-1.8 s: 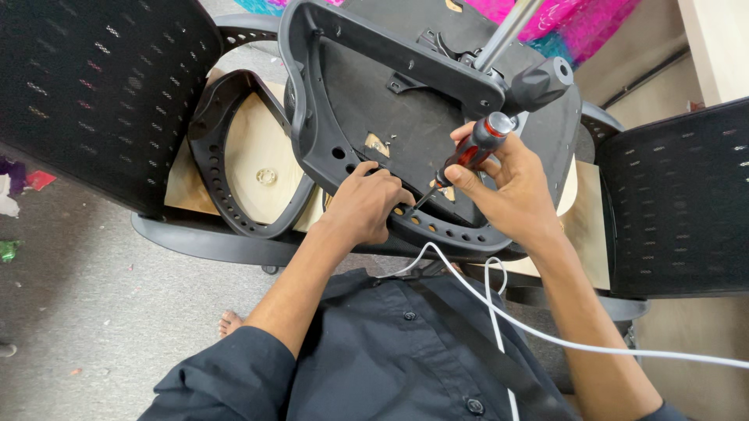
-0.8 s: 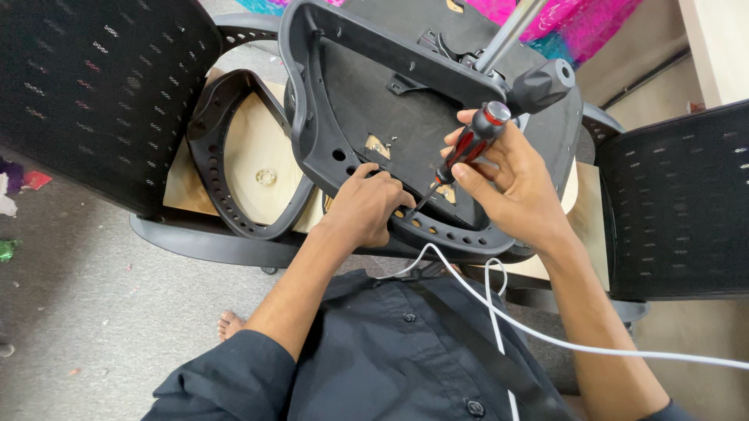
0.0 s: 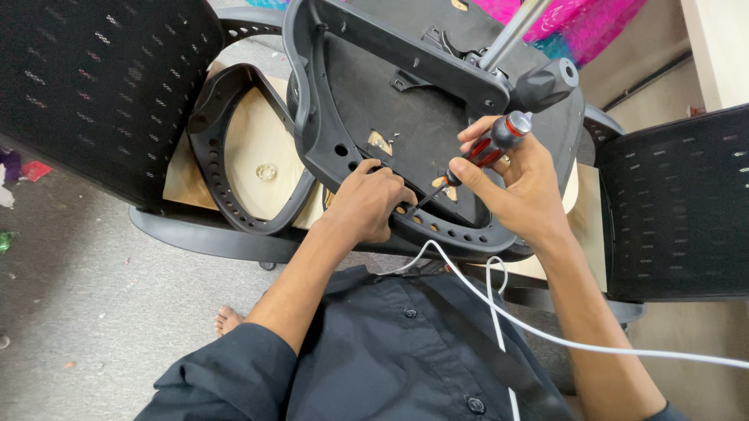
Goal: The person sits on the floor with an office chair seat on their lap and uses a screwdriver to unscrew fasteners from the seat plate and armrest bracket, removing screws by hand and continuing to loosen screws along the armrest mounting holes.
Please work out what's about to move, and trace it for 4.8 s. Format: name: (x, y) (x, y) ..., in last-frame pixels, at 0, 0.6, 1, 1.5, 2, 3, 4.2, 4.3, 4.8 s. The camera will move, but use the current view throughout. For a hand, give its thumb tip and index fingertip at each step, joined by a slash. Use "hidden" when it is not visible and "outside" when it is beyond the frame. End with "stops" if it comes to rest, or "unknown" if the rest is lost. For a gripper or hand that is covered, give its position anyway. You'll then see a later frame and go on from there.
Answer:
red and black screwdriver: (476, 157) (478, 157) (476, 153) (484, 161) (491, 156) (517, 157) (425, 183) stops
left hand: (377, 219)/(411, 203) (377, 222)/(410, 205) (377, 221)/(410, 205) (377, 220)/(411, 202) (379, 221)/(416, 200) (408, 254)/(404, 210) (395, 245)/(392, 210) stops
right hand: (455, 167)/(467, 135) (465, 173)/(474, 123) (469, 174)/(480, 115) (463, 169)/(485, 127) (480, 166)/(510, 98) (470, 151)/(476, 150) (417, 204)/(433, 194) stops

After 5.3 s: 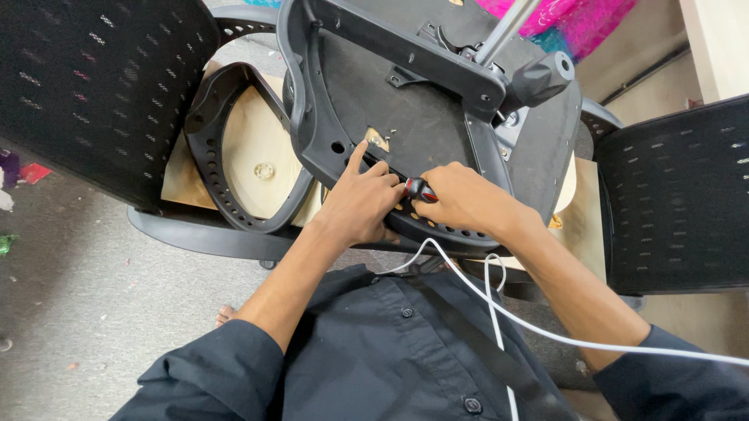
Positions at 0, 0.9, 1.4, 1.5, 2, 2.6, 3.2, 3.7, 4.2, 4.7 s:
right hand: (419, 205)/(430, 204) (419, 209)/(420, 202) (421, 210)/(422, 204) (419, 210)/(420, 205) (420, 209)/(421, 204) (417, 203)/(436, 194) (417, 205)/(436, 204) (417, 208)/(433, 208) (407, 207)/(433, 217) (407, 207)/(437, 221)

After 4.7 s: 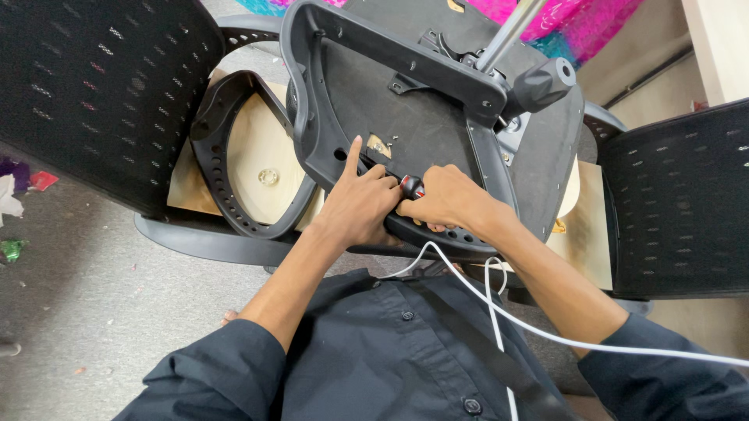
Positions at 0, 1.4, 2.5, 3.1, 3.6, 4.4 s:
red and black screwdriver: (413, 187) (488, 140) (477, 150) (458, 159) (469, 161) (470, 161)
left hand: (392, 244)/(388, 204) (415, 239)/(401, 209) (411, 241)/(404, 213) stops
right hand: (407, 209)/(436, 222) (517, 111)/(496, 109) (489, 134)/(483, 122) (474, 154)/(457, 129) (518, 116)/(473, 159) (511, 114)/(471, 158)

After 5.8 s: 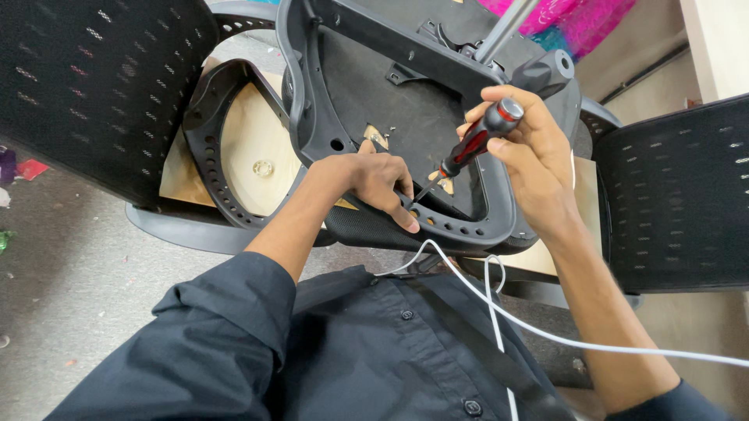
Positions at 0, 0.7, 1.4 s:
red and black screwdriver: (470, 145) (482, 159) (487, 158)
right hand: (498, 148)/(489, 98) (497, 169)/(501, 128) (480, 168)/(504, 124)

